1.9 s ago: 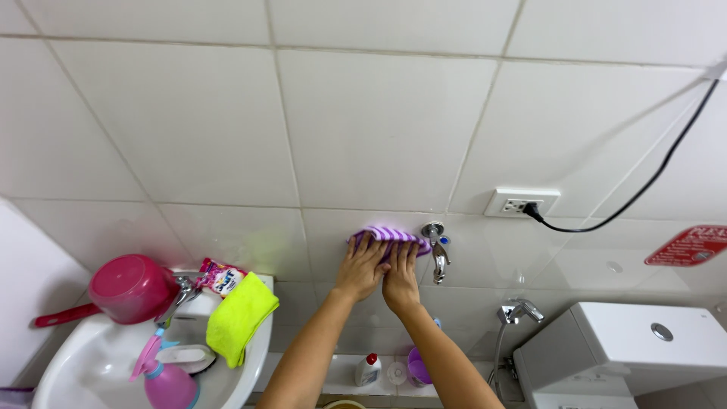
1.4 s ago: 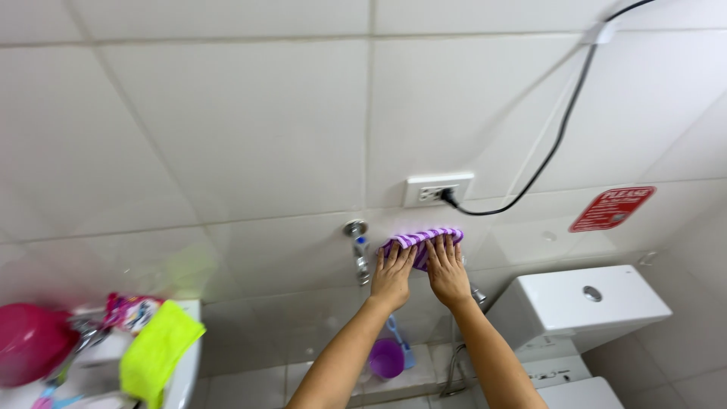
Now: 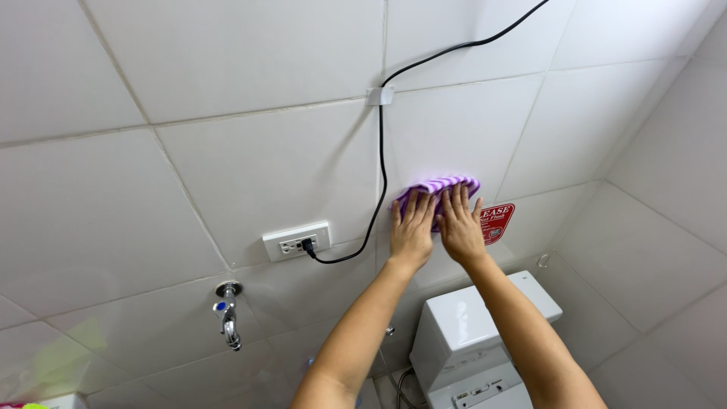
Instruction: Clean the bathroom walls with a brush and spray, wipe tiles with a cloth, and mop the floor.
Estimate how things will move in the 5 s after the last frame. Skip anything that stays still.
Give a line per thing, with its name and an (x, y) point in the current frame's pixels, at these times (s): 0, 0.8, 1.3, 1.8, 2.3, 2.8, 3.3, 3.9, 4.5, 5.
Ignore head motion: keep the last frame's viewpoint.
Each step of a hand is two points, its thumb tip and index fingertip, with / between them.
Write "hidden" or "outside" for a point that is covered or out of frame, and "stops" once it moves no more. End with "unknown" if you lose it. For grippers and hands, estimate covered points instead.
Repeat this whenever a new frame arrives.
purple and white striped cloth: (437, 193) (503, 159) (530, 93) (571, 108) (663, 62) (574, 189) (563, 218) (454, 262) (323, 286) (301, 286)
left hand: (427, 222)/(433, 194) (521, 190)/(501, 157) (548, 134)/(518, 95) (589, 151)/(570, 110) (682, 100)/(664, 62) (593, 216)/(574, 188) (578, 243)/(553, 226) (450, 282)/(437, 268) (298, 312)/(302, 288) (284, 309)/(283, 283)
right hand: (438, 213)/(448, 186) (503, 179)/(513, 152) (528, 125)/(529, 93) (573, 134)/(578, 109) (659, 87)/(665, 64) (568, 208)/(573, 190) (564, 223)/(563, 212) (442, 280)/(444, 255) (338, 310)/(319, 284) (315, 307)/(299, 280)

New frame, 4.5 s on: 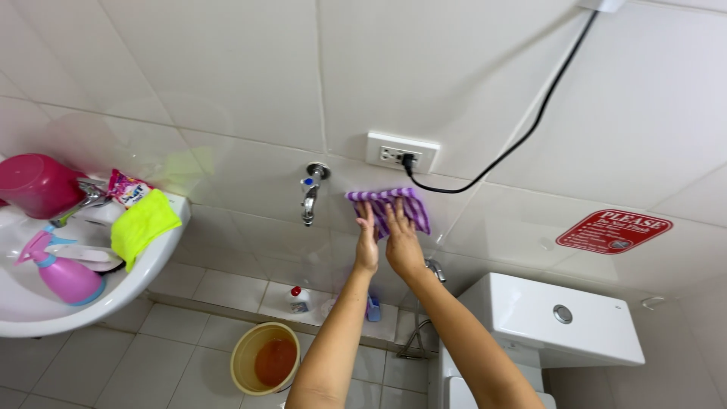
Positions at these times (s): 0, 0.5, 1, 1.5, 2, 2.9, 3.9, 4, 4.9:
purple and white striped cloth: (389, 208) (369, 198) (333, 225) (231, 180) (208, 187) outside outside outside outside
left hand: (356, 220)/(368, 201) (345, 211)/(353, 188) (301, 229)/(309, 220) (211, 180)/(205, 169) (195, 182)/(203, 177) outside outside outside outside
right hand: (392, 237)/(386, 205) (373, 224)/(369, 191) (340, 252)/(328, 222) (254, 216)/(235, 187) (203, 216)/(200, 192) outside outside outside outside

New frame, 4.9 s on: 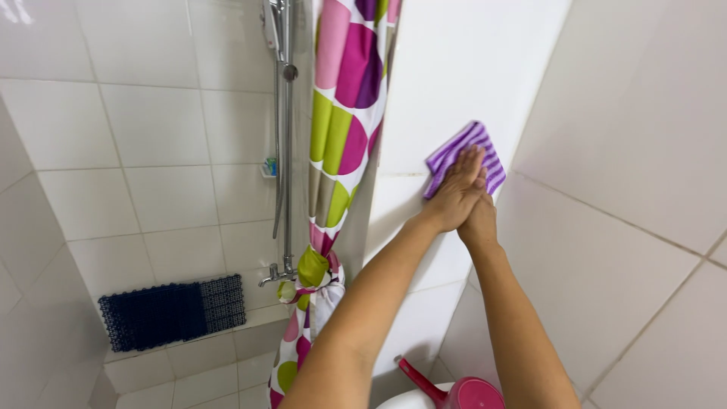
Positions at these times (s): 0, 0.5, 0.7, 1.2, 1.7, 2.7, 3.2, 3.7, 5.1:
purple and white striped cloth: (465, 161) (397, 252) (419, 219) (396, 314) (385, 330) outside outside outside outside
left hand: (484, 179)/(481, 146) (406, 273)/(403, 233) (428, 245)/(426, 206) (396, 315)/(402, 297) (270, 383)/(319, 350) outside outside outside outside
right hand: (454, 193)/(471, 166) (386, 283)/(395, 257) (406, 254)/(416, 230) (392, 331)/(392, 335) (373, 336)/(377, 323) outside outside outside outside

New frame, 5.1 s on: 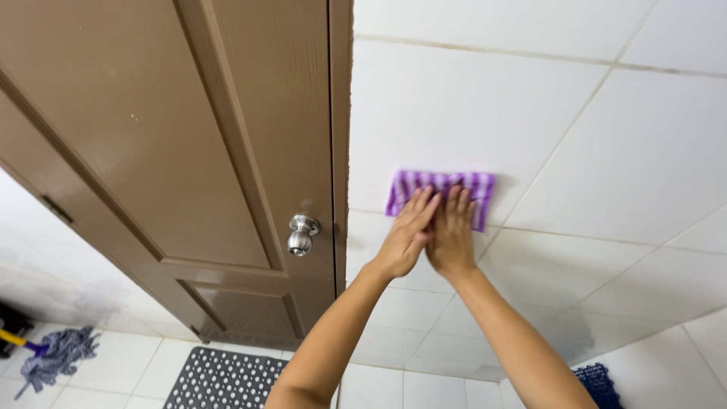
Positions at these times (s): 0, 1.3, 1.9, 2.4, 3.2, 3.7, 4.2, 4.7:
purple and white striped cloth: (442, 194) (650, 163) outside (671, 225) outside outside outside outside
left hand: (425, 236)/(436, 198) (657, 212)/(647, 164) outside (683, 276)/(666, 229) outside outside outside outside
right hand: (420, 223)/(440, 191) (621, 204)/(641, 166) (692, 233)/(721, 201) (648, 256)/(670, 227) outside outside outside outside

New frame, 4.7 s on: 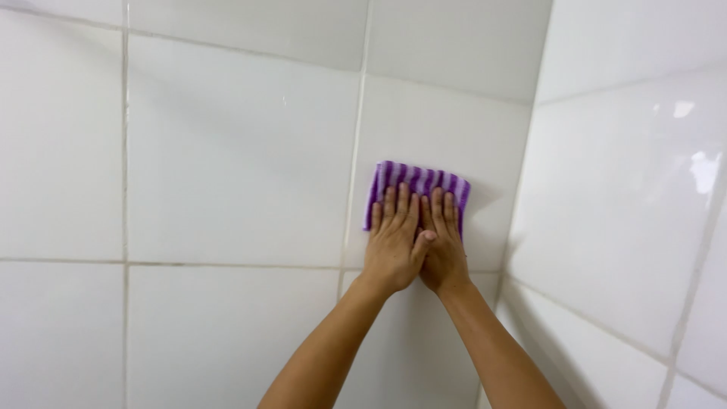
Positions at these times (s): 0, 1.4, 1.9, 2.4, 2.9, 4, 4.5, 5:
purple and white striped cloth: (418, 195) (191, 141) outside outside (18, 309) outside (89, 374) (231, 328)
left hand: (435, 229)/(411, 193) (193, 181)/(176, 134) outside outside (43, 375)/(3, 310) outside outside/(78, 374) (255, 374)/(237, 331)
right hand: (412, 228)/(423, 195) (175, 185)/(190, 135) outside outside (13, 382)/(26, 313) outside outside/(106, 373) (246, 364)/(248, 331)

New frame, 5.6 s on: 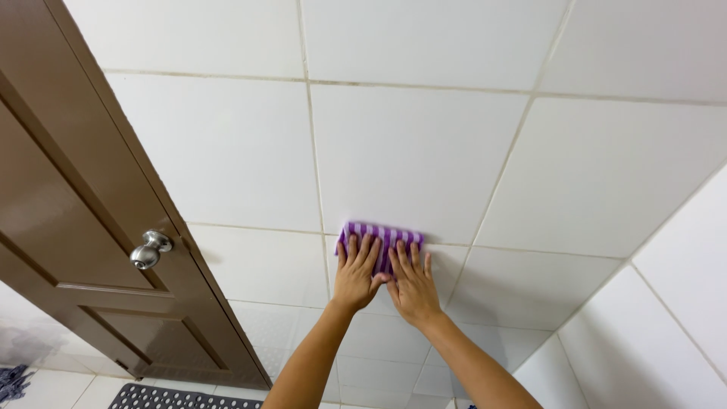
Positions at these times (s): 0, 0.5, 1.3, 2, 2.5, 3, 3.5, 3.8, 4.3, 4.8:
purple and white striped cloth: (379, 243) (482, 246) (614, 239) (419, 243) (339, 287) (289, 243) (277, 290) (226, 238) (225, 279) (285, 293)
left hand: (391, 275)/(376, 239) (488, 295)/(482, 250) (629, 294)/(619, 249) (424, 275)/(414, 246) (334, 318)/(331, 289) (268, 268)/(271, 240) (274, 303)/(268, 284) (220, 256)/(214, 232) (218, 302)/(211, 274) (286, 309)/(275, 289)
right hand: (384, 278)/(392, 248) (476, 281)/(492, 256) (615, 270)/(613, 249) (416, 267)/(425, 241) (331, 303)/(345, 284) (282, 263)/(287, 238) (275, 315)/(276, 289) (232, 267)/(232, 240) (233, 302)/(231, 278) (292, 313)/(294, 294)

